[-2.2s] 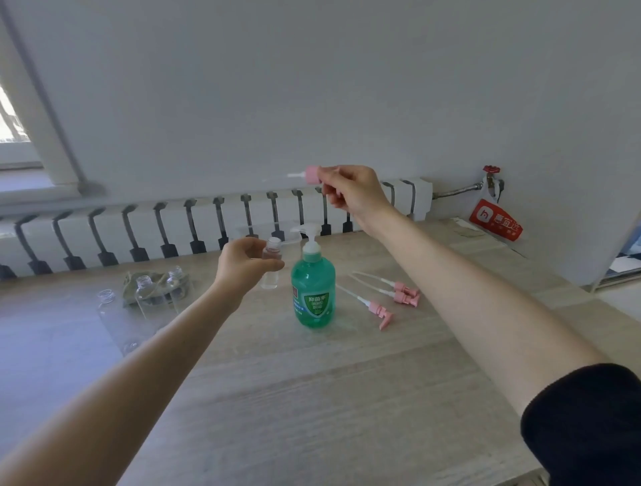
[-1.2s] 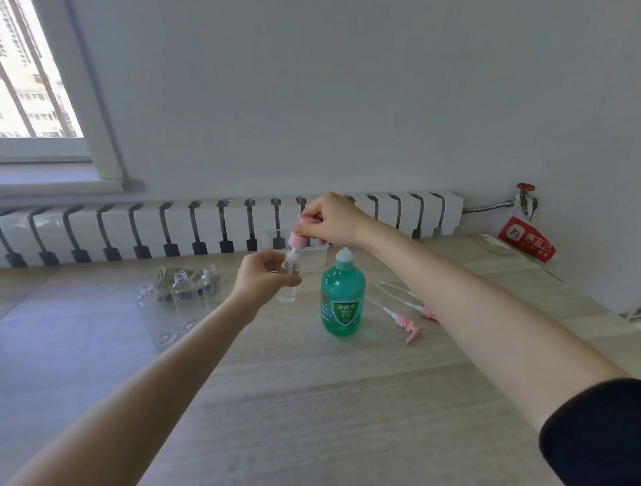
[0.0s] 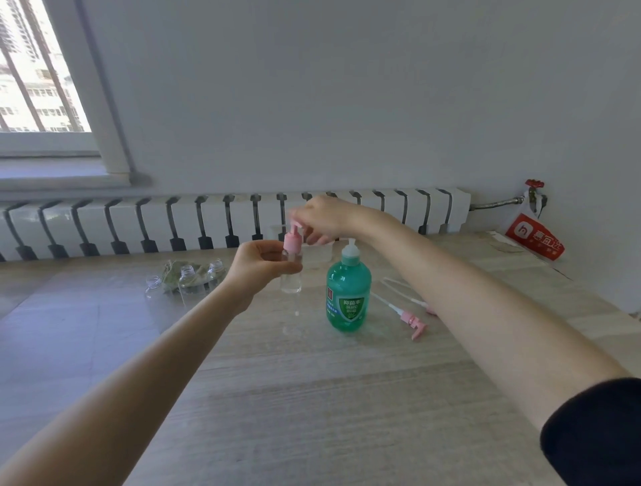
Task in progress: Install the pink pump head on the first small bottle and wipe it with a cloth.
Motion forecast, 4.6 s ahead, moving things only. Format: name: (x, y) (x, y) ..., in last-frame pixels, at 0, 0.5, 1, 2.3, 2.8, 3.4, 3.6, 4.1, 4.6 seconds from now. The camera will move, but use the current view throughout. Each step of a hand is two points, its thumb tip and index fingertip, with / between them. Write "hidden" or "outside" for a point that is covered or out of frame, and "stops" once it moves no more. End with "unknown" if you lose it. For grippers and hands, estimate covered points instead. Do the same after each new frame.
pink pump head: (293, 240) (290, 224) (292, 232) (286, 213) (292, 217) (282, 218) (275, 239) (287, 255) (313, 251)
small clear bottle: (291, 274) (294, 272) (292, 269) (287, 259) (294, 263) (289, 263) (283, 268) (296, 282) (322, 278)
green soap pump bottle: (349, 294) (349, 294) (349, 294) (349, 294) (349, 294) (349, 294) (349, 294) (355, 269) (414, 248)
left hand: (300, 269)/(296, 253) (300, 268)/(301, 251) (300, 265)/(299, 248) (300, 252)/(292, 237) (302, 257)/(298, 242) (297, 261)/(298, 252) (292, 270)/(289, 257) (305, 285)/(297, 271) (328, 279)/(322, 266)
right hand: (290, 220)/(298, 233) (273, 243)/(292, 242) (286, 236)/(286, 231) (273, 224)/(287, 231) (275, 225)/(291, 233) (267, 228)/(285, 236) (299, 216)/(306, 209) (359, 213)/(365, 219) (417, 200)/(417, 195)

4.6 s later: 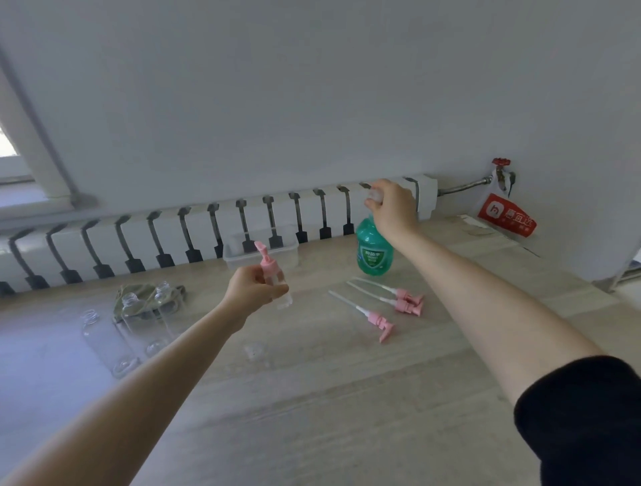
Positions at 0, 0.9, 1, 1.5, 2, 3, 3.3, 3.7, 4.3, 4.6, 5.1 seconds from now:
pink pump head: (267, 262) (230, 277) (220, 289) (210, 313) (213, 304) (211, 289) (207, 280) (231, 302) (238, 296) (245, 296) (228, 303)
small clear bottle: (279, 289) (243, 306) (232, 316) (221, 338) (225, 328) (227, 316) (225, 306) (246, 331) (244, 323) (246, 320) (237, 324)
olive green cloth: (147, 302) (147, 302) (147, 302) (147, 302) (182, 287) (247, 317) (250, 343) (260, 356) (256, 343) (252, 342) (259, 332)
left hand: (286, 290)/(279, 276) (249, 307)/(247, 295) (238, 320)/(236, 307) (223, 343)/(226, 330) (228, 334)/(229, 322) (231, 321)/(229, 301) (227, 313)/(227, 293) (249, 337)/(247, 318) (248, 329)/(248, 321) (246, 333)/(248, 329) (249, 339)/(244, 324)
right hand: (371, 195)/(372, 190) (237, 240)/(227, 239) (222, 270)/(212, 268) (201, 289)/(166, 298) (190, 260)/(190, 259) (253, 325)/(265, 321) (242, 330)/(247, 333) (271, 344)/(262, 334) (267, 316)/(254, 309) (251, 323)/(245, 306) (270, 319)/(280, 311)

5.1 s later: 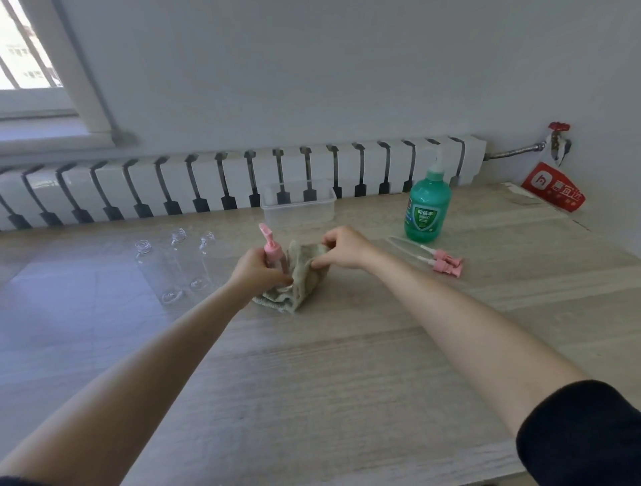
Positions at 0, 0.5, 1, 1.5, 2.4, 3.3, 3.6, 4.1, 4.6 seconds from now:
pink pump head: (271, 246) (263, 236) (263, 233) (262, 229) (262, 212) (333, 230) (347, 219) (370, 200) (378, 193)
small clear bottle: (279, 268) (273, 266) (274, 261) (275, 257) (278, 237) hidden hidden hidden (357, 240)
olive green cloth: (298, 278) (301, 294) (288, 347) (325, 321) (309, 289) (327, 307) (341, 261) (361, 232) (351, 255)
left hand: (290, 283)/(285, 268) (284, 274)/(276, 259) (284, 269)/(278, 257) (286, 267)/(277, 253) (291, 246)/(283, 234) (321, 304)/(304, 291) (325, 249)/(333, 253) (347, 251)/(351, 220) (329, 279)/(343, 265)
right hand: (312, 265)/(322, 258) (308, 282)/(311, 282) (317, 340)/(295, 342) (311, 318)/(303, 305) (332, 270)/(326, 254) (328, 253)/(333, 239) (347, 227)/(347, 226) (361, 218)/(348, 216) (368, 203)/(357, 204)

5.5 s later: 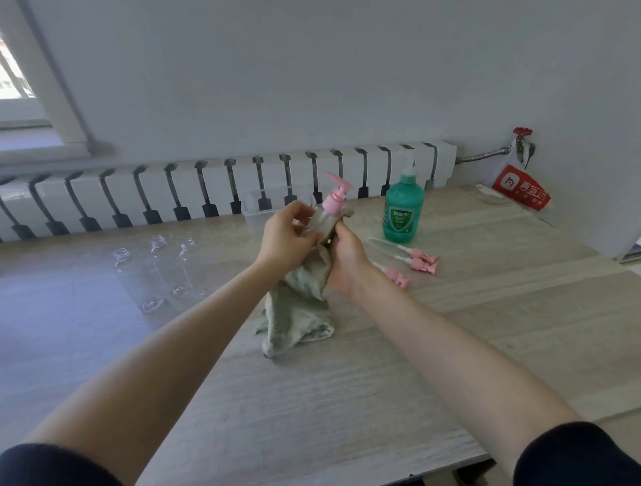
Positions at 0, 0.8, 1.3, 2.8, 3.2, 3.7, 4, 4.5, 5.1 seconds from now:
pink pump head: (335, 198) (345, 206) (319, 203) (244, 225) (245, 222) stops
small clear bottle: (319, 225) (346, 230) (330, 224) (252, 249) stops
olive green cloth: (298, 306) (312, 284) (326, 283) (311, 282) (312, 203) (424, 219) (462, 247) (472, 250) (472, 250)
left hand: (322, 231)/(315, 218) (338, 235)/(326, 228) (334, 222)/(307, 220) (258, 235)/(248, 222) (254, 248)/(238, 231) (355, 240)/(354, 231) (370, 240)/(371, 233) (324, 230)/(332, 220) (172, 231)/(187, 207)
right hand: (329, 213)/(303, 217) (344, 228)/(334, 232) (347, 221)/(331, 239) (316, 256)/(314, 254) (335, 193)/(328, 185) (465, 215)/(456, 210) (465, 249)/(480, 243) (355, 224)/(350, 220) (194, 257)/(195, 220)

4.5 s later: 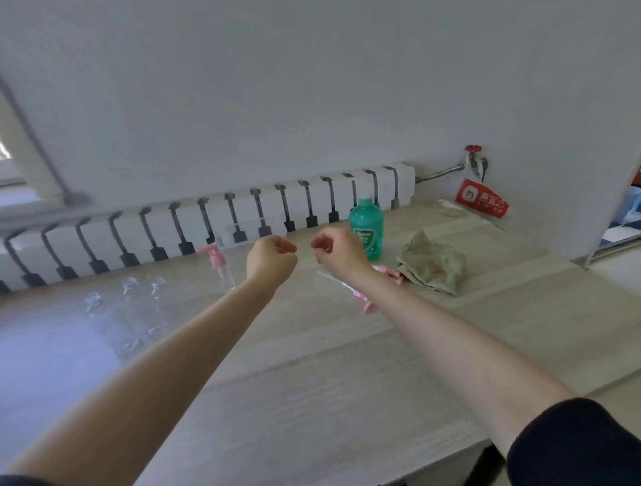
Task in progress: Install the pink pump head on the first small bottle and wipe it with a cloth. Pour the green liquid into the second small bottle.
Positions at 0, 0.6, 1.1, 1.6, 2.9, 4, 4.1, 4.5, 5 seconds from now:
green soap pump bottle: (367, 229) (367, 229) (367, 229) (367, 229) (289, 255) (290, 260) stops
small clear bottle: (168, 304) (176, 304) (183, 304) (270, 258) (252, 269) (256, 225) (257, 224) (257, 225) (259, 231)
left hand: (287, 257)/(294, 247) (139, 272)/(153, 248) (159, 275)/(170, 250) (277, 266)/(264, 257) (264, 270)/(252, 257) (265, 236)/(257, 215) (265, 236)/(258, 213) (266, 233)/(260, 208) (266, 237)/(260, 216)
right hand: (316, 248)/(311, 245) (164, 294)/(165, 259) (176, 294)/(178, 290) (258, 258)/(268, 247) (285, 212)/(291, 209) (281, 200)/(278, 205) (281, 203)/(278, 209) (281, 195)/(282, 198) (287, 205)/(291, 209)

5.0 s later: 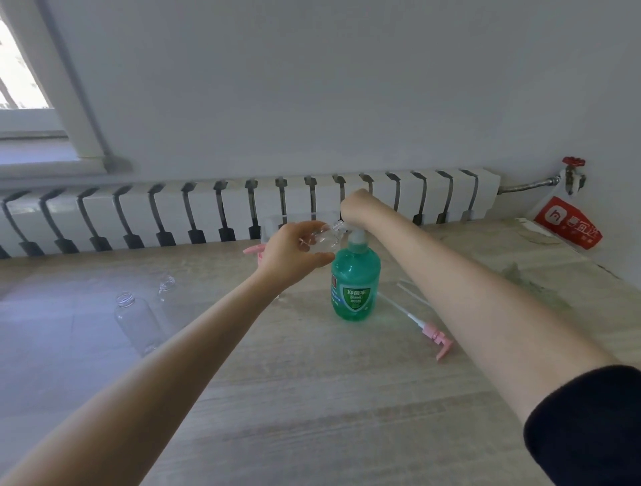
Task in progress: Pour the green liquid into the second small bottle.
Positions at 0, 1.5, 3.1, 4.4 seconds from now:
right hand: (357, 210)/(358, 214) (346, 206)/(361, 193) (358, 192)/(351, 194) (362, 211)/(363, 211)

